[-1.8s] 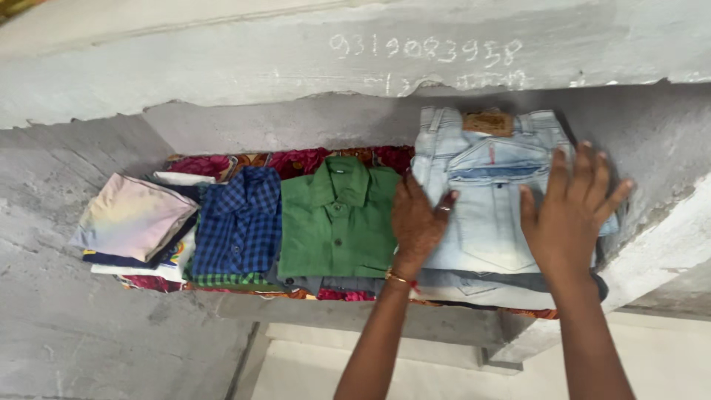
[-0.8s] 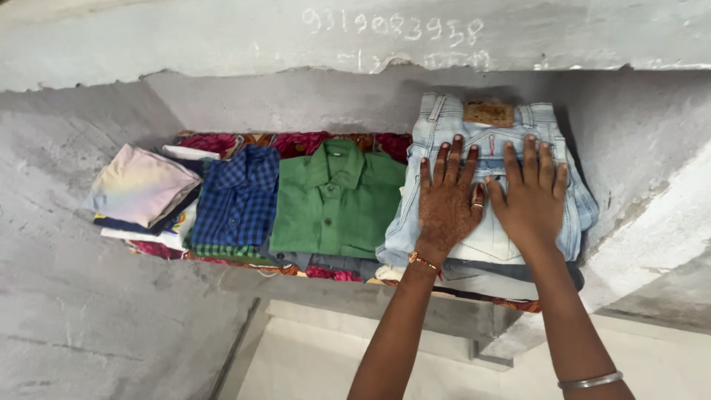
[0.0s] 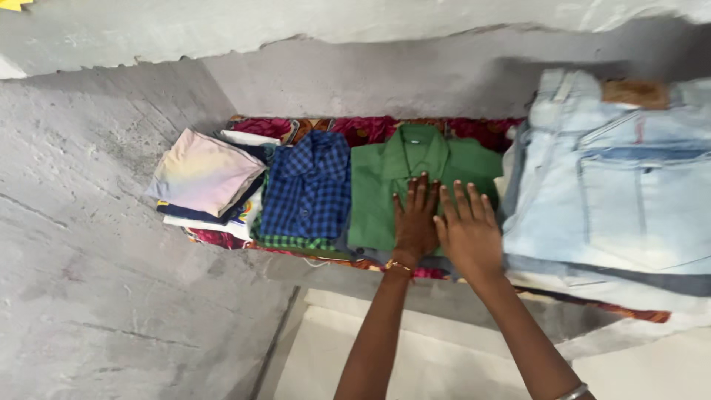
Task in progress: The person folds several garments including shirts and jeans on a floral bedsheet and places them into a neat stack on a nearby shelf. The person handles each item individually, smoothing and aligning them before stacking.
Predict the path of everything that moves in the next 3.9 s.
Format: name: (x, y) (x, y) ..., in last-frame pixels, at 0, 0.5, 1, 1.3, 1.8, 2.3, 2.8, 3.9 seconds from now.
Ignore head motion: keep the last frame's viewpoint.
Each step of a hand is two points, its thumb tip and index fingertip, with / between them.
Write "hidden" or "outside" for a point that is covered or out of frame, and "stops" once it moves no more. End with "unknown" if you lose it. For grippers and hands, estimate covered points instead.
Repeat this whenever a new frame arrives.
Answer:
left hand: (448, 223)/(436, 183) (423, 217)/(402, 180) (378, 194)/(359, 183) (370, 185)/(368, 164) (410, 182)/(401, 157) (390, 193)/(364, 166) (354, 228)/(349, 190) (323, 203)/(328, 197)
right hand: (436, 220)/(445, 190) (439, 204)/(462, 185) (437, 206)/(470, 182) (386, 232)/(401, 188) (417, 200)/(430, 169) (428, 201)/(459, 176) (346, 237)/(361, 191) (385, 226)/(392, 204)

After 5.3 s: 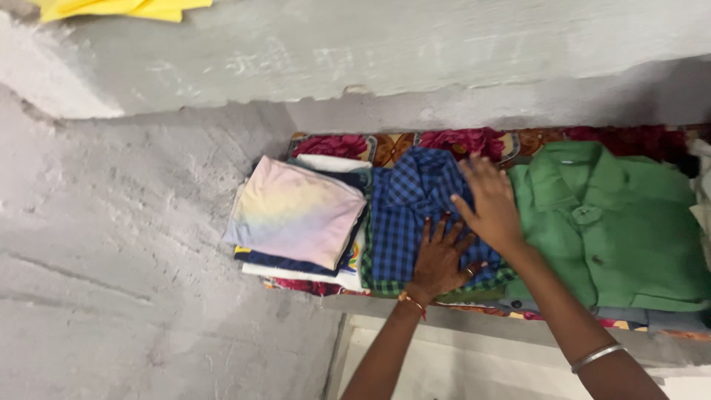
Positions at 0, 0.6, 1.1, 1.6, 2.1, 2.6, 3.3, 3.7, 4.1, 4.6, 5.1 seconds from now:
blue checked folded shirt: (431, 220) (450, 215) (444, 218) stops
left hand: (485, 263)/(476, 228) (396, 202)/(381, 173) (453, 221)/(433, 186) (392, 221)/(366, 185) (357, 198)/(336, 168) (437, 218)/(412, 192) (430, 218)/(410, 193) (427, 224)/(415, 193) (436, 236)/(428, 204) (474, 237)/(462, 206) (584, 239)/(565, 205)
right hand: (458, 201)/(470, 167) (442, 228)/(466, 194) (461, 213)/(476, 182) (441, 236)/(456, 203) (422, 238)/(430, 203) (451, 221)/(469, 184) (443, 186)/(464, 160) (447, 234)/(469, 206) (465, 243)/(490, 218) (551, 245)/(575, 224) (630, 250)/(657, 225)

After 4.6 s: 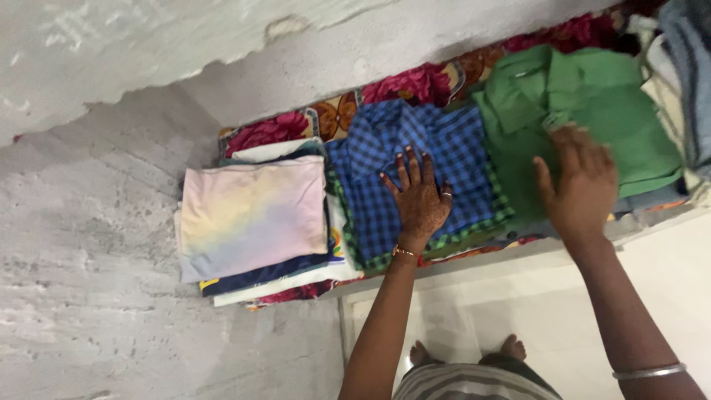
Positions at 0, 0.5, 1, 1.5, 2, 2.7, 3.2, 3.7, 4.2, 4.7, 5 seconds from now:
left hand: (447, 182)/(425, 154) (554, 147)/(526, 118) (585, 131)/(557, 93) (576, 130)/(549, 97) (476, 156)/(435, 140) (416, 182)/(380, 163) (346, 165)/(330, 148) (382, 186)/(362, 162) (432, 194)/(409, 162) (428, 189)/(398, 161) (463, 196)/(438, 160)
right hand: (528, 165)/(545, 135) (599, 144)/(618, 110) (569, 88)/(592, 59) (572, 104)/(605, 64) (557, 129)/(586, 83) (425, 153)/(450, 112) (409, 183)/(421, 146) (393, 204)/(388, 167) (431, 208)/(450, 172) (441, 142)/(461, 111) (443, 134)/(450, 104)

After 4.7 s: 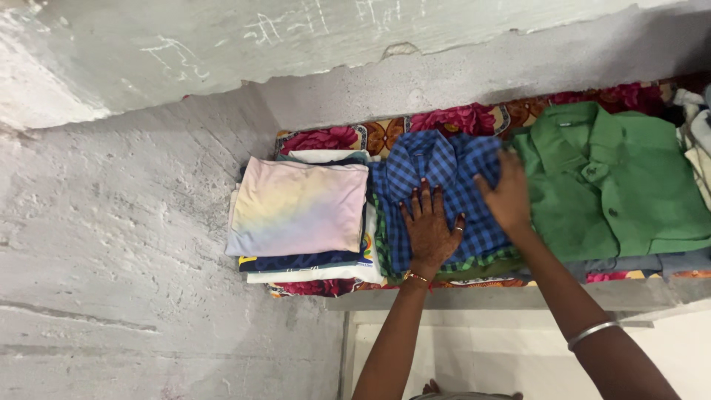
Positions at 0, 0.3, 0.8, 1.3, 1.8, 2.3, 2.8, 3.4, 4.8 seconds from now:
green folded shirt: (609, 186) (609, 186) (609, 186) (609, 186) (609, 186) (609, 186) (609, 186) (622, 179) (580, 190)
left hand: (461, 217)/(436, 186) (494, 229)/(474, 192) (497, 217)/(475, 185) (505, 230)/(498, 190) (566, 203)/(547, 175) (583, 202)/(548, 183) (502, 176)/(512, 176) (574, 155)/(533, 134) (627, 200)/(614, 149)
right hand: (479, 177)/(503, 152) (482, 171)/(493, 145) (497, 209)/(524, 181) (493, 205)/(509, 181) (560, 219)/(579, 183) (608, 204)/(627, 166) (575, 247)/(563, 227) (606, 224)/(600, 222) (614, 187)/(630, 155)

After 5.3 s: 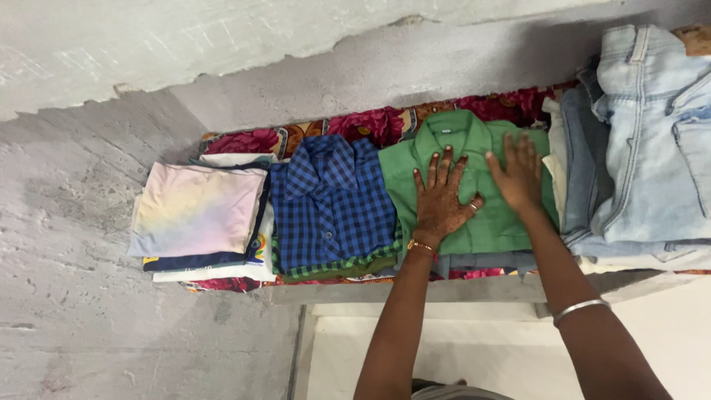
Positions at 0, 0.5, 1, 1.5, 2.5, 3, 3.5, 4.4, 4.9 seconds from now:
left hand: (481, 202)/(464, 158) (476, 208)/(463, 160) (401, 201)/(373, 175) (360, 220)/(363, 202) (345, 234)/(331, 202) (336, 236)/(323, 206) (285, 223)/(268, 196) (258, 235)/(237, 196) (268, 217)/(250, 188)
right hand: (485, 157)/(509, 133) (475, 188)/(490, 160) (406, 224)/(419, 191) (368, 235)/(379, 211) (343, 234)/(348, 211) (343, 232)/(347, 209) (308, 256)/(319, 224) (278, 221)/(274, 200) (288, 216)/(283, 203)

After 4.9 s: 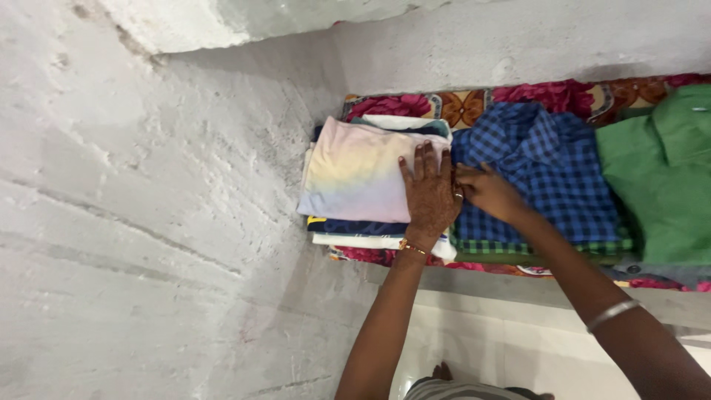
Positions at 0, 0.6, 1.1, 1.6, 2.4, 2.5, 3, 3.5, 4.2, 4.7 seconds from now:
left hand: (457, 184)/(444, 149) (484, 181)/(455, 167) (544, 184)/(524, 151) (537, 186)/(505, 163) (477, 142)/(468, 134) (480, 144)/(468, 133) (540, 169)/(524, 139) (529, 185)/(517, 151) (527, 265)/(521, 198) (527, 273)/(520, 219)
right hand: (458, 187)/(450, 173) (516, 189)/(526, 161) (535, 170)/(556, 140) (563, 145)/(561, 122) (576, 123)/(582, 125) (573, 123)/(581, 124) (548, 144)/(563, 119) (535, 176)/(560, 145) (548, 253)/(539, 209) (550, 254)/(558, 224)

